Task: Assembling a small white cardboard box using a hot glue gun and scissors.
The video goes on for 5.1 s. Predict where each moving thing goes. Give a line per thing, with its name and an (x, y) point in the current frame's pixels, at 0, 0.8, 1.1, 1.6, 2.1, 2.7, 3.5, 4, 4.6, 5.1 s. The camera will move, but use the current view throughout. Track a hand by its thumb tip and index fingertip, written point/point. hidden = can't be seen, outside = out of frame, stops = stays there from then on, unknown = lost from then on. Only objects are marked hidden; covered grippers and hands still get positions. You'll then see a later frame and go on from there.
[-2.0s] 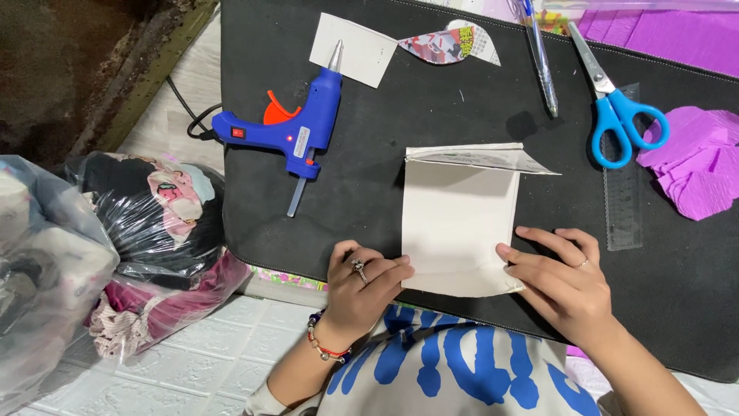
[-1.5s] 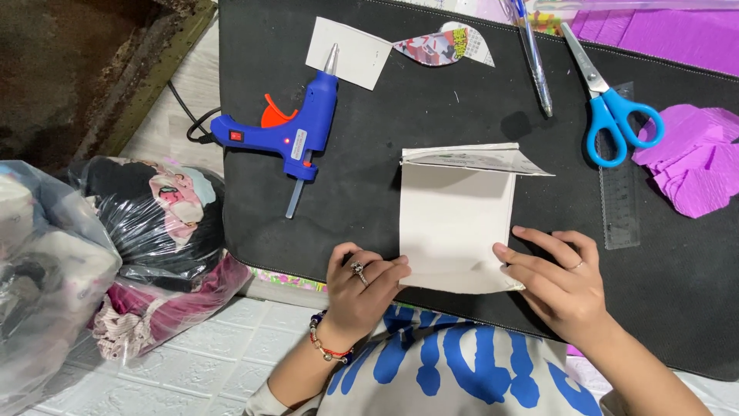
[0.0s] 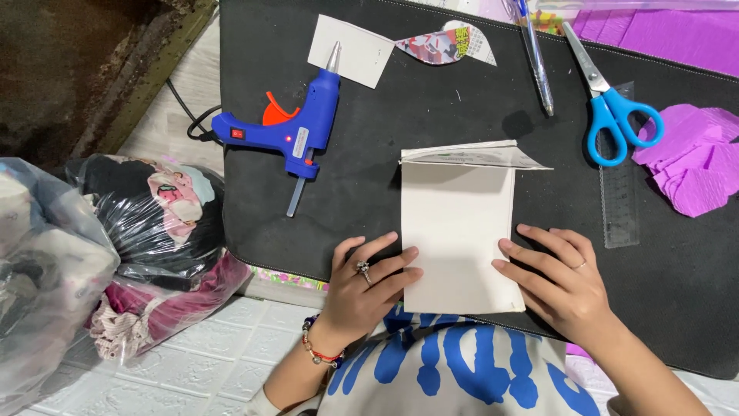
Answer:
white folded cardboard box piece: (458, 222) (461, 222) (463, 240) (482, 210) (472, 211) (484, 211) (460, 210) (459, 211) (474, 224) (482, 213)
left hand: (404, 270)/(419, 270) (402, 265)/(416, 272) (452, 307)/(458, 297) (483, 253)/(520, 239) (487, 250)/(522, 229) (489, 244)/(524, 222) (501, 248)/(517, 229) (504, 250)/(506, 240) (499, 314)/(521, 301) (446, 246)/(412, 174)
right hand: (514, 273)/(498, 262) (524, 270)/(506, 263) (568, 256)/(538, 247) (561, 255)/(554, 215) (559, 246)/(533, 218) (550, 279)/(565, 213) (528, 264)/(560, 207) (525, 274)/(562, 202) (572, 230)/(558, 205) (553, 274)/(563, 200)

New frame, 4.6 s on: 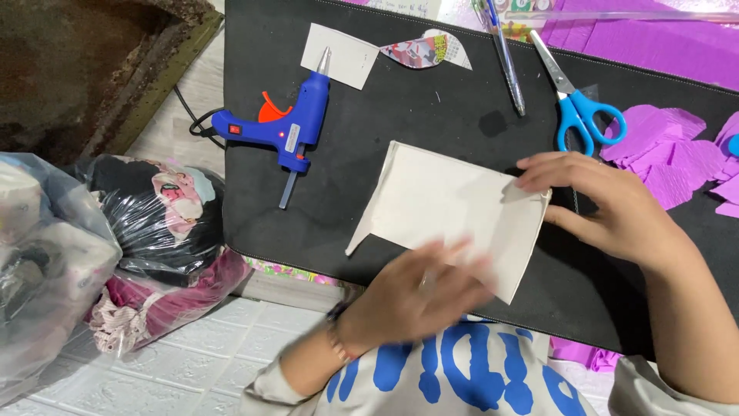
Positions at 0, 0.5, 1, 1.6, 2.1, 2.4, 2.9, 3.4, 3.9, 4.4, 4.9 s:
white folded cardboard box piece: (450, 210) (454, 197) (443, 195) (452, 196) (456, 193) (470, 197) (529, 180) (474, 218) (505, 258) (514, 217) (499, 259)
left hand: (472, 294)/(489, 278) (420, 226)/(390, 161) (410, 225)/(389, 161) (400, 224)/(382, 160) (343, 263)/(348, 188) outside/(170, 367) (509, 318)/(512, 262) (472, 238)/(482, 280) (495, 278)/(466, 308) (466, 348)/(411, 210) (437, 283)/(471, 291)
right hand: (538, 214)/(525, 191) (520, 254)/(531, 187) (477, 233)/(511, 176) (501, 240)/(524, 186) (516, 231)/(543, 184) (537, 227)/(537, 189) (593, 247)/(618, 211) (601, 276)/(566, 223) (577, 286)/(569, 260) (571, 258)/(577, 254) (568, 312)/(548, 287)

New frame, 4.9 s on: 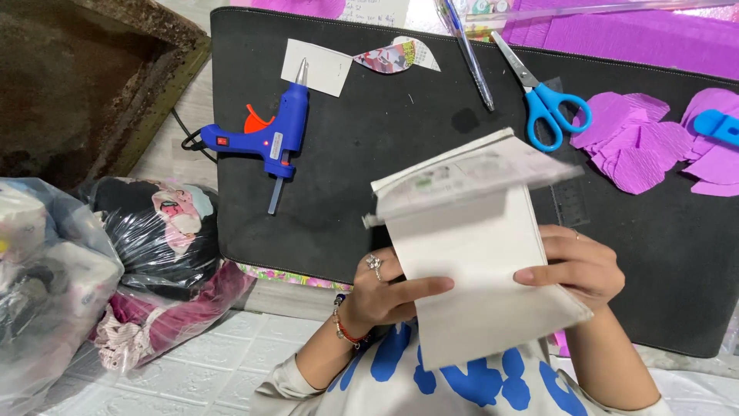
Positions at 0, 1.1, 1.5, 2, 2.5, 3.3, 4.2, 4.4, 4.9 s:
white folded cardboard box piece: (473, 248) (455, 220) (457, 214) (455, 215) (459, 216) (434, 212) stops
left hand: (416, 275)/(447, 280) (480, 282)/(475, 251) (464, 247)/(480, 243) (473, 238)/(480, 230) (462, 232)/(485, 216) (444, 239)/(481, 229) (469, 279)/(478, 248) (470, 278)/(477, 249) (475, 295)/(478, 254)
right hand: (541, 295)/(523, 273) (551, 228)/(535, 195) (521, 219)/(505, 213) (530, 219)/(502, 238) (544, 228)/(516, 209) (496, 247)/(481, 212) (486, 245)/(461, 214) (488, 241)/(461, 213) (508, 234)/(481, 201)

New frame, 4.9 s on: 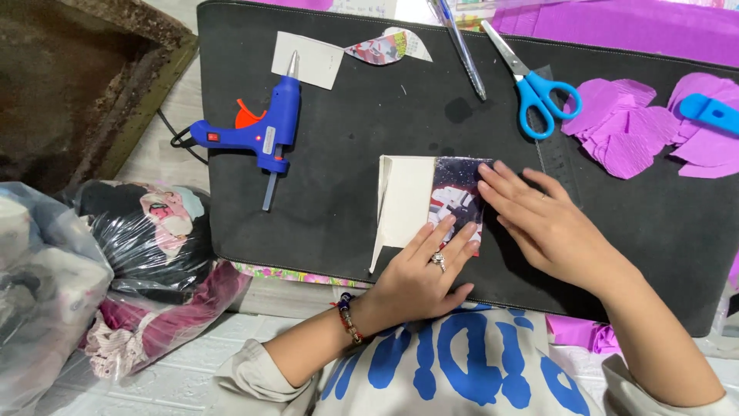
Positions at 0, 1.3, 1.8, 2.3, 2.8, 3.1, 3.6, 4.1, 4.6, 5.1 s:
white folded cardboard box piece: (430, 205) (429, 206) (430, 211) (458, 208) (454, 208) (452, 208) (448, 205) (451, 207) (452, 204) (430, 207)
left hand: (474, 282)/(476, 241) (479, 297)/(474, 242) (476, 323)/(464, 242) (496, 285)/(493, 224) (465, 322)/(509, 316) (330, 340)/(345, 323) outside unknown
right hand: (505, 219)/(478, 187) (516, 245)/(478, 220) (495, 274)/(474, 232) (521, 223)/(525, 228) (526, 217)/(533, 235) (525, 221)/(523, 240) (528, 214)/(515, 234) (541, 213)/(517, 228) (521, 228)/(537, 249) (561, 195)/(539, 205)

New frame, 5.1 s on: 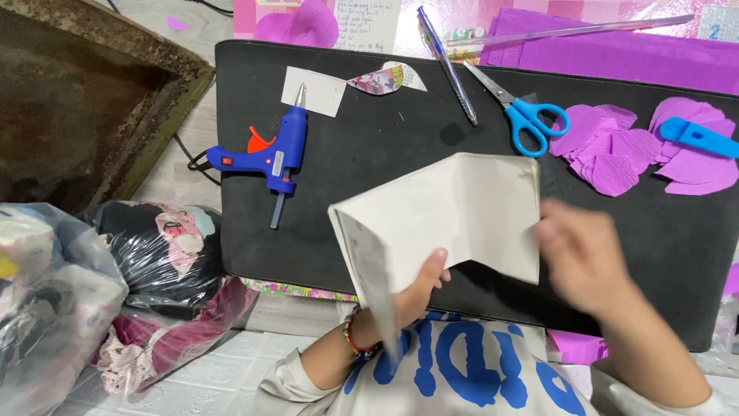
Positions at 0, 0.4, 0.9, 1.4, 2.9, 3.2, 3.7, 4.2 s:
white folded cardboard box piece: (430, 225) (438, 206) (406, 195) (425, 189) (437, 187) (436, 185) (447, 200) (440, 193)
blue-handled scissors: (513, 105) (517, 106) (584, 214) (473, 277) (482, 264) (483, 260) (488, 266) (485, 261)
left hand: (443, 255)/(447, 280) (442, 233)/(450, 250) (421, 237)/(433, 262) (450, 242)/(433, 230) (448, 232)/(435, 281) (450, 231)/(435, 280) (454, 240)/(441, 288) (451, 235)/(435, 282)
right hand: (546, 214)/(528, 223) (533, 138)/(551, 125) (600, 247)/(591, 230) (472, 311)/(472, 297) (470, 294)/(488, 301) (472, 293)/(495, 302) (474, 295)/(485, 297) (473, 291)/(500, 301)

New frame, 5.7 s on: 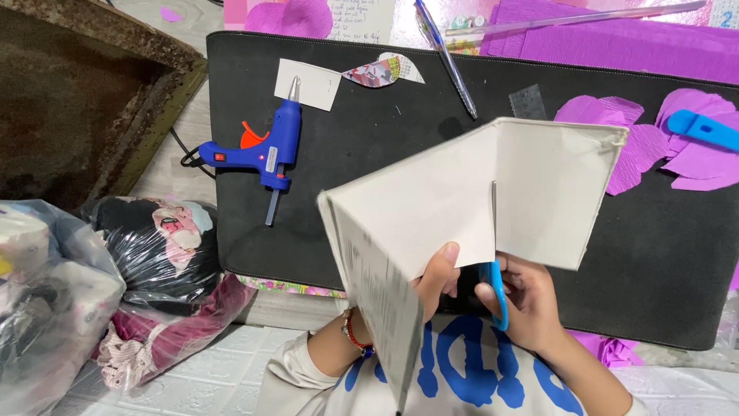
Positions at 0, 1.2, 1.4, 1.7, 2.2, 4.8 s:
white folded cardboard box piece: (450, 206) (450, 210) (449, 209) (448, 208) (456, 217) (466, 224)
blue-handled scissors: (495, 252) (496, 251) (495, 249) (495, 248) (502, 247) (501, 229)
left hand: (453, 244)/(441, 295) (451, 242)/(447, 284) (451, 242)/(446, 285) (450, 241)/(445, 285) (459, 250)/(445, 291) (462, 277)/(454, 263)
right hand: (479, 285)/(488, 295) (481, 283)/(483, 289) (480, 283)/(487, 285) (478, 280)/(478, 280) (482, 278)/(482, 269) (490, 258)/(499, 216)

